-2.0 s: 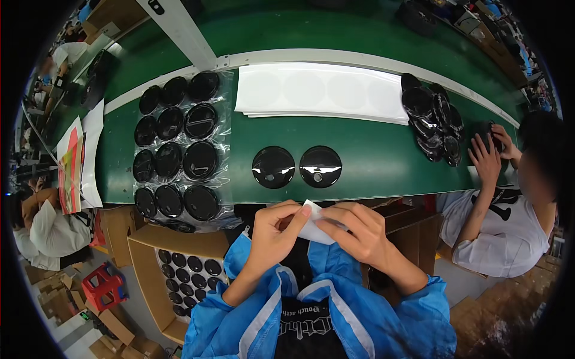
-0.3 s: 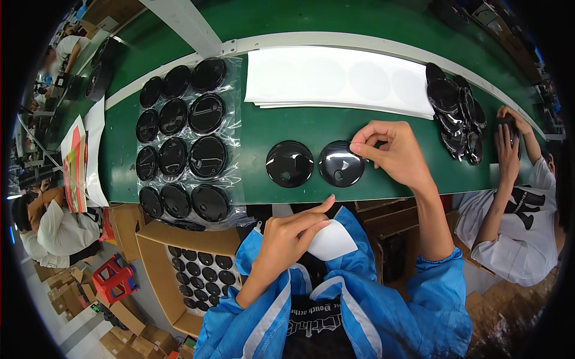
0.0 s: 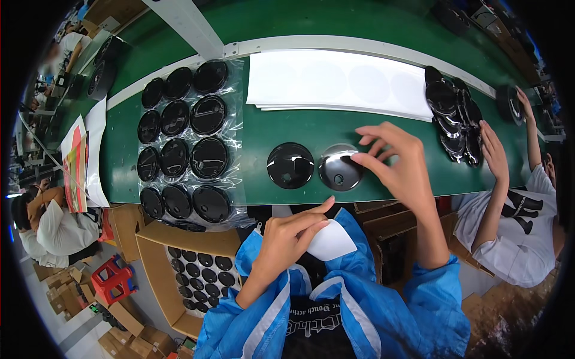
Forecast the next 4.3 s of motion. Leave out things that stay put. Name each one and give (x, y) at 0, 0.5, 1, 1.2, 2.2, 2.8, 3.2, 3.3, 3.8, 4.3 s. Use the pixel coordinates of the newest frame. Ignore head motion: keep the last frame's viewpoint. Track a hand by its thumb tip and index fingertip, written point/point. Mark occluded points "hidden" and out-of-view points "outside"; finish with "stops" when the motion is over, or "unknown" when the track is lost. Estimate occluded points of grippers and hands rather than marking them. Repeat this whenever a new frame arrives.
white sticker backing sheet: (331, 241) (344, 218) (307, 246) (308, 229) (312, 233) (313, 234) (318, 238) (323, 246) (288, 262) (253, 257)
glossy black disc: (341, 167) (341, 167) (341, 167) (341, 167) (341, 167) (341, 167) (328, 169) (291, 169) (448, 95) hidden
glossy black disc: (290, 166) (290, 166) (290, 166) (290, 166) (290, 166) (290, 166) (290, 166) (290, 176) (448, 102) hidden
clear round film: (341, 166) (341, 166) (341, 166) (341, 166) (341, 166) (341, 166) (326, 169) (290, 169) hidden hidden
left hand: (326, 224)/(324, 218) (322, 236)/(320, 233) (308, 249)/(310, 242) (291, 231)/(293, 229) (307, 226)/(302, 224) (307, 226)/(304, 221) (309, 230)/(308, 222) (306, 236)/(305, 229) (277, 235)/(277, 225) (208, 228)/(214, 227)
right hand: (358, 156)/(361, 141) (372, 220)/(388, 195) (326, 250)/(320, 240) (333, 246)/(325, 238) (314, 151)/(315, 149) (326, 159)/(325, 134) (325, 183)/(316, 147) (301, 186)/(288, 151) (445, 103)/(450, 78) (207, 242)/(187, 230)

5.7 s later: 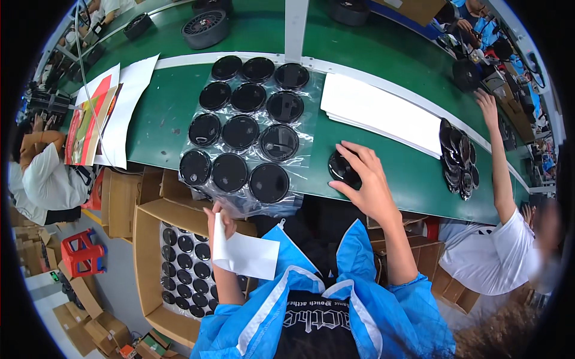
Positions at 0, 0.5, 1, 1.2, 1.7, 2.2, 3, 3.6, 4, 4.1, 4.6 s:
white sticker backing sheet: (243, 253) (249, 247) (235, 241) (234, 247) (264, 269) (346, 228) (332, 231) (346, 224) (345, 226) (337, 232) (344, 238)
glossy black disc: (199, 198) (199, 198) (186, 178) (264, 99) (381, 167) (380, 174) stops
clear round film: hidden hidden hidden hidden hidden hidden hidden hidden hidden (389, 218) (374, 179)
left hand: (206, 204)/(221, 207) (210, 212)/(214, 217) (201, 211)/(203, 213) (199, 211)/(202, 212) (254, 225)/(254, 237) (315, 177)/(313, 189) (325, 220)/(318, 211) (334, 210)/(335, 204) (324, 198)/(324, 197) (327, 200)/(327, 199) (341, 224)/(342, 219)
right hand: (338, 186)/(343, 145) (269, 208)/(254, 183) (185, 193)/(189, 183) (285, 93)/(278, 100) (385, 175)/(399, 156) (353, 230)/(366, 195) (355, 222)/(365, 197) (355, 222)/(362, 209) (381, 234)/(381, 230) (400, 217)/(400, 212) (390, 172)/(388, 169)

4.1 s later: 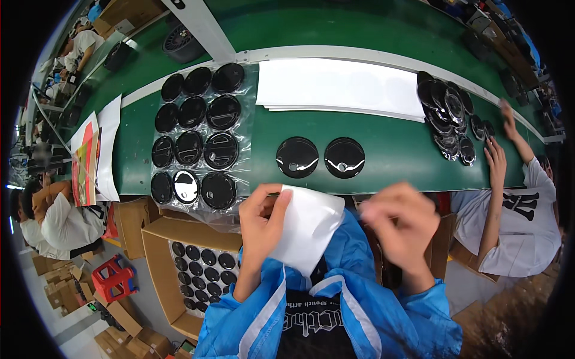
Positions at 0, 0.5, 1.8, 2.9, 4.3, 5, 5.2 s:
white sticker backing sheet: (305, 228) (319, 232) (321, 212) (306, 235) (303, 230) stops
clear round film: (350, 212) (346, 161) (343, 156) (343, 156) hidden (342, 155) (343, 156)
left hand: (289, 196)/(290, 194) (314, 217)/(314, 212) (305, 213)/(305, 205) (295, 213)/(302, 212) (299, 219)/(295, 218) stops
right hand: (365, 209)/(360, 203) (362, 150)/(360, 146) (338, 206)/(342, 181) (322, 227)/(311, 214) (320, 145)/(322, 143) (342, 162)/(339, 133) (337, 171)/(335, 135)

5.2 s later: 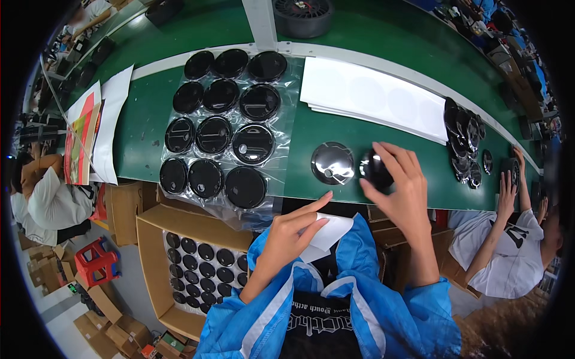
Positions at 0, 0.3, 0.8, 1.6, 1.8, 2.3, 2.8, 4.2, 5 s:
white sticker backing sheet: (327, 235) (323, 249) (287, 234) hidden hidden hidden hidden hidden hidden
glossy black disc: (332, 163) (326, 164) (478, 156) hidden hidden hidden hidden hidden hidden
glossy black disc: (378, 168) (327, 158) (479, 152) hidden hidden hidden hidden hidden hidden
glossy black disc: (245, 187) (245, 187) (245, 187) (245, 187) (245, 187) (249, 181) (300, 120) (343, 164) (343, 164)
glossy black disc: (205, 179) (205, 179) (205, 179) (205, 179) (205, 179) (205, 179) (205, 179) (213, 97) (389, 168)
clear round film: (378, 168) (330, 158) hidden hidden hidden hidden hidden hidden hidden
left hand: (323, 220)/(317, 218) (313, 229)/(316, 227) (260, 220)/(263, 216) (216, 199)/(212, 191) (232, 206)/(238, 192) (246, 200)/(229, 191) (248, 199)/(226, 190) (221, 196)/(216, 189) (305, 178)/(301, 145)
right hand: (367, 180)/(372, 146) (328, 179)/(329, 143) (475, 153)/(485, 146) (336, 194)/(333, 173) (257, 209)/(247, 187) (250, 203)/(244, 183) (302, 101)/(298, 101) (234, 104)/(232, 96) (376, 119)/(375, 109)

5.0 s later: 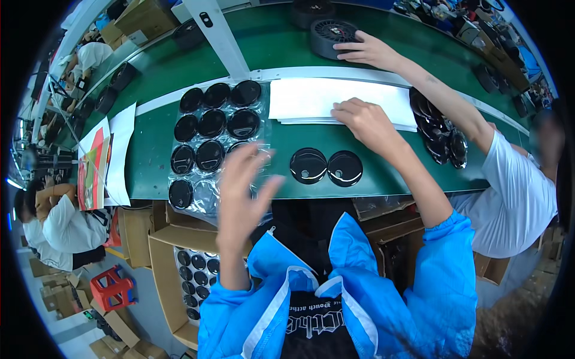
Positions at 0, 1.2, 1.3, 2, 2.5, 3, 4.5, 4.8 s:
white sticker backing sheet: (341, 101) (336, 196) (340, 200) (335, 211) (339, 233) (339, 233) (315, 230) (303, 222)
left hand: (278, 182)/(269, 154) (322, 205)/(324, 196) (321, 196)/(326, 189) (323, 203)/(325, 205) (332, 216)/(333, 209) (330, 216)/(330, 212) (311, 227)/(313, 222) (287, 210)/(285, 207)
right hand: (340, 121)/(337, 113) (374, 170)/(374, 157) (362, 182)/(359, 169) (350, 225)/(344, 216) (364, 160)/(365, 159) (360, 156)/(362, 156) (333, 234)/(325, 221) (340, 223)/(339, 215)

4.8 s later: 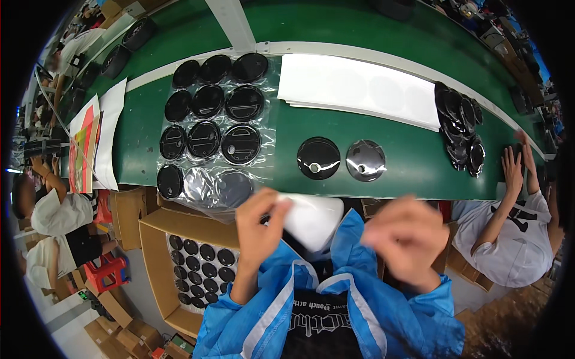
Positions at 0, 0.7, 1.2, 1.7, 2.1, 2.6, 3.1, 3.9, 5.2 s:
white sticker backing sheet: (311, 220) (333, 232) (334, 232) (335, 247) (320, 254) (276, 251) (247, 235) (265, 263) (271, 238)
glossy black disc: (318, 158) (318, 158) (318, 158) (318, 158) (321, 164) (451, 116) hidden hidden hidden
glossy black disc: (366, 161) hidden hidden (369, 161) (323, 159) (450, 110) hidden hidden hidden
glossy black disc: (170, 181) (170, 181) (170, 181) (170, 181) (170, 181) (170, 181) (168, 178) (294, 156) (294, 156)
glossy black disc: (241, 144) (241, 144) (241, 144) (241, 144) (241, 144) (241, 144) (241, 144) (241, 144) (361, 142)
clear round film: (366, 161) hidden hidden (370, 161) (323, 159) hidden hidden hidden hidden
left hand: (294, 204)/(292, 200) (328, 224)/(321, 222) (330, 224)/(322, 221) (327, 233)/(327, 228) (309, 239)/(314, 238) (267, 238)/(265, 236) (239, 219)/(235, 224) (250, 254)/(250, 250) (261, 224)/(254, 227)

